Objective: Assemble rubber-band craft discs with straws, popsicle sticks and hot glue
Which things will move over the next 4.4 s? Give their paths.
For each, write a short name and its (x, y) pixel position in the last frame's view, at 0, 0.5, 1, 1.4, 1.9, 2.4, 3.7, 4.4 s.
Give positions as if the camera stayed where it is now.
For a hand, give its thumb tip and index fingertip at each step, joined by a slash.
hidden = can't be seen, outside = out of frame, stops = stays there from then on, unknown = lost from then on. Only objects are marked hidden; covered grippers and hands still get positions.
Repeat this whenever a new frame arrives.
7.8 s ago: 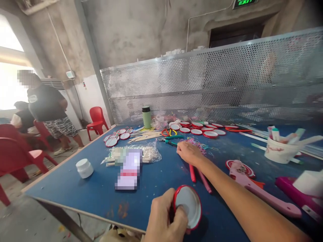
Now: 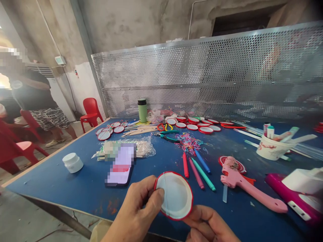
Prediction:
red jar lid with white inside: (174, 196) (176, 206) (177, 207) (176, 206) (178, 205) (178, 204) (174, 193) (175, 194)
light blue rubber band: (166, 194) (168, 205) (168, 202) (168, 205) (170, 205) (171, 205) hidden hidden
left hand: (166, 186)/(163, 204) (167, 193)/(164, 210) (165, 185)/(170, 181) (167, 189)/(170, 185) (164, 187)/(171, 190) (165, 186)/(170, 187) (176, 189)/(166, 203) (176, 189)/(166, 204)

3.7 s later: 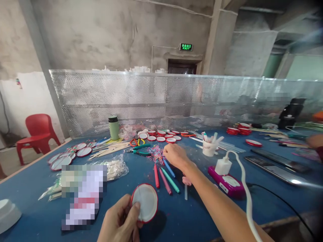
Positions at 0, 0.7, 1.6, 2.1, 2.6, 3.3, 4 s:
red jar lid with white inside: (144, 203) (145, 204) (145, 205) (146, 205) (146, 204) (154, 206) (136, 204)
left hand: (145, 198)/(138, 218) (145, 198)/(138, 218) (144, 202)/(139, 221) (145, 202)/(139, 223) (145, 202)/(139, 223) (152, 198)/(155, 198) (136, 195)/(140, 193)
right hand: (166, 152)/(165, 155) (165, 156)/(165, 159) (177, 152)/(175, 155) (169, 157)/(166, 159) (169, 154)/(168, 155) (154, 180)/(154, 185) (166, 160)/(163, 155)

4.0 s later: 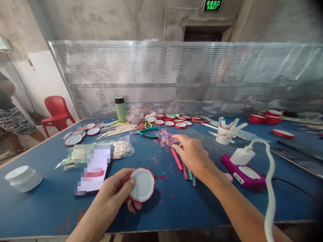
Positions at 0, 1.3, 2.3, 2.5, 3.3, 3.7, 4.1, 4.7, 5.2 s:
red jar lid with white inside: (141, 185) (138, 189) (155, 213) (155, 214) (151, 210) (148, 217) (151, 217) (150, 193) (151, 195)
red rubber band: (161, 177) hidden (152, 183) (151, 187) (158, 179) (153, 180) (161, 188) (157, 182) (153, 178)
left hand: (142, 177)/(146, 175) (134, 182)/(139, 175) (154, 186)/(153, 180) (154, 187)/(152, 187) (152, 187)/(156, 186) (153, 182)/(153, 189) (146, 190)/(149, 196) (147, 165)/(145, 161) (143, 172)/(147, 166)
right hand: (175, 144)/(172, 140) (168, 158)/(168, 165) (157, 176)/(156, 182) (157, 182)/(155, 187) (164, 174)/(156, 175) (159, 179)/(149, 181) (167, 191)/(169, 198) (154, 186)/(150, 166) (150, 181)/(145, 167)

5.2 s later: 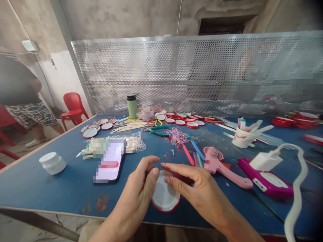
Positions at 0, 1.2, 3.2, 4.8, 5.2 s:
red jar lid with white inside: (165, 191) (164, 183) (160, 170) (162, 179) (171, 186)
light blue rubber band: hidden hidden (155, 170) (155, 178) (163, 186)
red rubber band: (167, 175) (178, 187) (158, 177) (159, 179) (166, 185)
left hand: (158, 168)/(161, 163) (161, 178)/(160, 187) (155, 165)/(155, 175) (157, 172)/(159, 180) (161, 188)/(166, 189)
right hand: (165, 177)/(159, 163) (173, 208)/(163, 168) (166, 204)/(164, 209) (187, 183)/(177, 176) (183, 189)/(175, 184)

